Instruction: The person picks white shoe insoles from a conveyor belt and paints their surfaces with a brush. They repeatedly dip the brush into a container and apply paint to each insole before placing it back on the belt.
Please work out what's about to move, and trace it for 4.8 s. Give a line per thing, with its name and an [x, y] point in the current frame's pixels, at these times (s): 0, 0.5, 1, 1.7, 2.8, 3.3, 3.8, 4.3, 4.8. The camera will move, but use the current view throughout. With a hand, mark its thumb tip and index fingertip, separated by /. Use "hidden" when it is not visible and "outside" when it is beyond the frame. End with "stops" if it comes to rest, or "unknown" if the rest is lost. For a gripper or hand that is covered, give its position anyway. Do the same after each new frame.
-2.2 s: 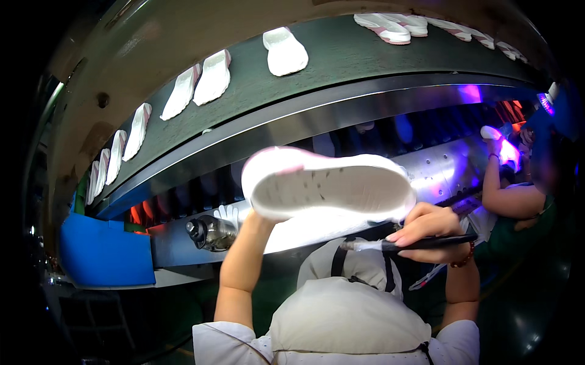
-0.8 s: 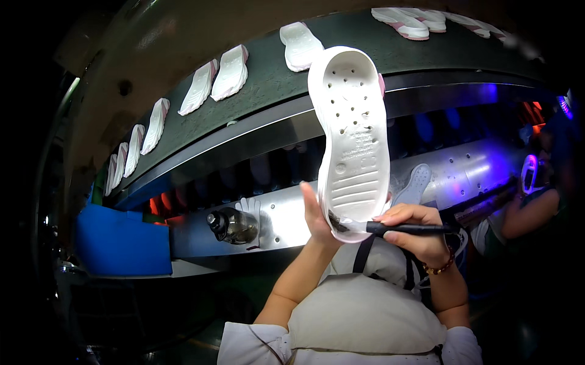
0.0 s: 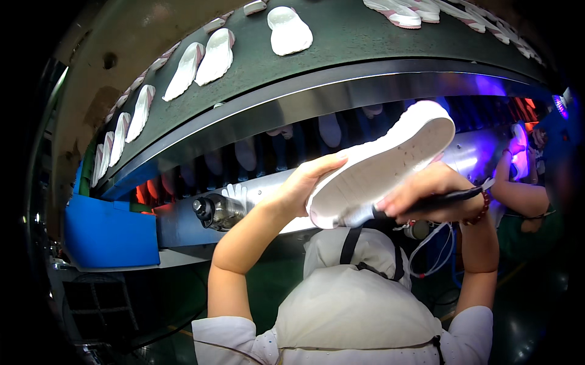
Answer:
black-handled brush: [402, 207] [426, 210] [432, 200] [369, 211] [434, 196] [448, 175] [393, 150] [399, 162] [391, 207]
white and pink shoe sole: [379, 167] [368, 189] [357, 184] [344, 179] hidden hidden hidden hidden hidden
white and pink shoe sole: [393, 13] [393, 13] [393, 13] [393, 13] [400, 37] [344, 118] [376, 176] [364, 173] [357, 153]
left hand: [346, 151]/[366, 158] [346, 167]/[355, 180] [330, 169]/[342, 178] [320, 179]/[340, 178] [386, 41]/[375, 41] [292, 169]/[334, 144] [336, 166]/[375, 164] [321, 160]/[370, 160] [305, 146]/[362, 139]
right hand: [404, 223]/[396, 217] [421, 220]/[414, 216] [420, 214]/[412, 201] [360, 216]/[356, 210] [437, 201]/[438, 194] [450, 178]/[448, 166] [384, 149]/[383, 144] [393, 162]/[392, 155] [381, 213]/[376, 200]

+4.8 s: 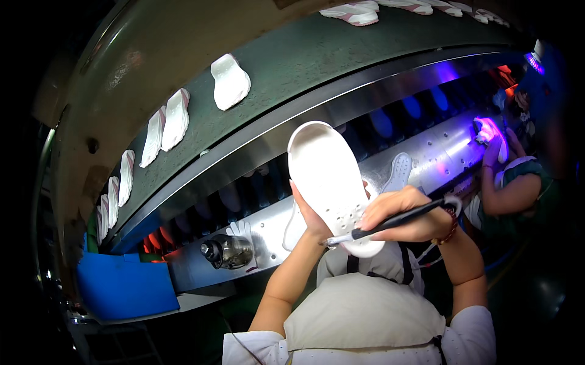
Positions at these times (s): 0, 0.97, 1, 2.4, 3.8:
black-handled brush: [384, 224] [392, 238] [389, 245] [423, 208] [410, 206]
white and pink shoe sole: [333, 187] [303, 152] [304, 151] [352, 200] [319, 171]
left hand: [288, 180]/[343, 160] [279, 186]/[335, 152] [278, 185]/[336, 152] [300, 188]/[329, 189] [267, 164]/[313, 133]
right hand: [376, 232]/[367, 222] [381, 252]/[373, 239] [385, 260]/[376, 247] [414, 220]/[407, 211] [396, 217]/[392, 203]

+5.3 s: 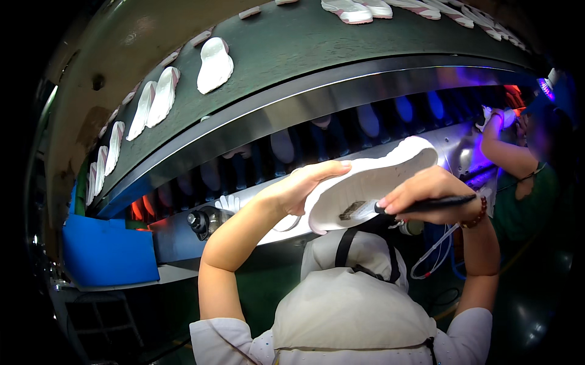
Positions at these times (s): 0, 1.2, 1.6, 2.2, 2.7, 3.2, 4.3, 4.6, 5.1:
black-handled brush: [407, 206] [408, 199] [436, 181] [437, 176] [420, 174] [388, 145] [400, 167] [398, 179] [400, 187]
white and pink shoe sole: [367, 187] [357, 143] [277, 42] stops
white and pink shoe sole: [347, 10] [347, 10] [360, 24] [377, 46] [370, 164] [369, 174] [358, 165] [345, 151] [329, 123]
left hand: [348, 163]/[357, 178] [314, 145]/[339, 143] [318, 36]/[339, 45] [321, 65]/[320, 61] [315, 153]/[362, 160] [339, 166]/[368, 164] [321, 154]/[366, 145] [296, 154]/[342, 133] [274, 136]/[325, 104]
right hand: [402, 217]/[393, 212] [406, 205]/[401, 192] [431, 187]/[434, 175] [430, 175]/[430, 166] [418, 178]/[415, 167] [379, 147]/[379, 143] [394, 178]/[389, 164] [390, 197]/[386, 183] [396, 200]/[395, 185]

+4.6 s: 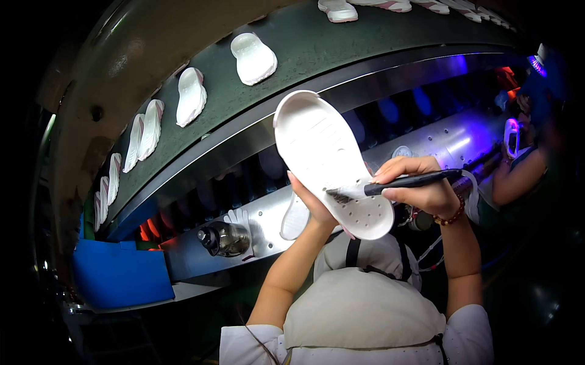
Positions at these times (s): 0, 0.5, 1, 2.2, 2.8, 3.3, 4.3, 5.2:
black-handled brush: [393, 185] [396, 193] [398, 203] [423, 215] [397, 183] [417, 217] [424, 183] [438, 170]
white and pink shoe sole: [332, 164] [306, 140] [342, 123] [360, 178] [352, 169] [338, 155] [391, 136] [386, 168]
left hand: [286, 171]/[332, 144] [262, 155]/[311, 116] [305, 157]/[347, 141] [309, 171]/[328, 174] [310, 149]/[352, 134] [289, 144]/[332, 120] [352, 139]/[376, 136] [361, 156]/[363, 166]
right hand: [386, 205]/[380, 191] [393, 207]/[390, 192] [390, 218]/[383, 206] [418, 225]/[413, 217] [391, 186]/[390, 176] [404, 226]/[402, 214] [420, 197]/[413, 187] [437, 181]/[430, 174]

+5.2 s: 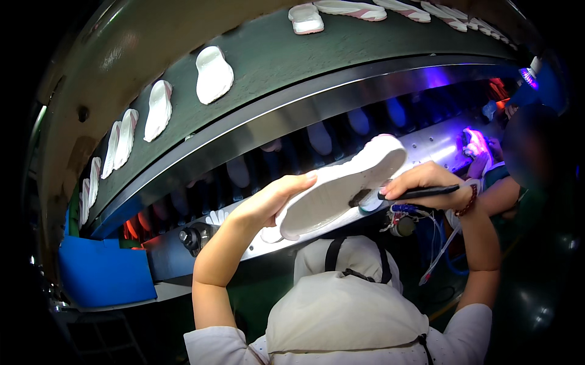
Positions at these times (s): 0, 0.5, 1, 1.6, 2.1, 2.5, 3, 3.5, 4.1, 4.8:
black-handled brush: [404, 193] [402, 165] [417, 179] [432, 180] [419, 173] [375, 155] [369, 164] [371, 206] [380, 181] [368, 213]
white and pink shoe sole: [343, 190] [353, 176] [264, 53] stops
white and pink shoe sole: [305, 18] [305, 18] [321, 37] [335, 57] [340, 168] [353, 192] [334, 193] [330, 182] [308, 154] [291, 135]
left hand: [314, 176]/[322, 184] [317, 169]/[343, 172] [270, 64]/[307, 62] [339, 64]/[326, 52] [292, 163]/[352, 161] [314, 176]/[355, 170] [299, 174]/[348, 169] [291, 168]/[333, 155] [259, 157]/[314, 129] [267, 166]/[322, 141]
right hand: [402, 205]/[394, 198] [398, 167]/[398, 159] [414, 180]/[413, 172] [432, 183]/[432, 174] [422, 175]/[419, 163] [363, 157]/[362, 151] [359, 168]/[358, 159] [361, 219]/[355, 207] [373, 199]/[369, 187] [369, 223]/[363, 210]

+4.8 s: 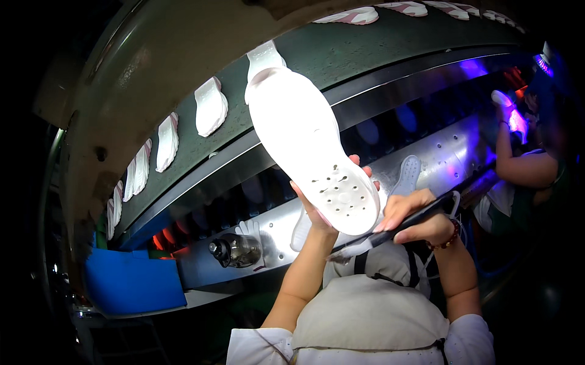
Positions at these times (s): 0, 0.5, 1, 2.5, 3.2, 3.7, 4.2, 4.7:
black-handled brush: [393, 231] [409, 221] [426, 218] [423, 218] [418, 202] [433, 210] [445, 201] [441, 161]
white and pink shoe sole: [311, 151] [380, 153] [381, 197] [334, 172] [354, 130] [394, 165] [390, 187] [398, 172]
left hand: [289, 183]/[344, 153] [344, 163]/[367, 167] [355, 183]/[376, 190] [279, 161]/[328, 126] [316, 169]/[355, 144] [358, 153]/[382, 160] [370, 169]/[373, 183] [369, 166]/[390, 168]
right hand: [395, 241]/[388, 229] [400, 233]/[392, 224] [418, 231]/[412, 225] [411, 230]/[409, 218] [410, 218]/[407, 203] [426, 224]/[419, 217] [439, 206]/[431, 203] [434, 166]/[429, 158]

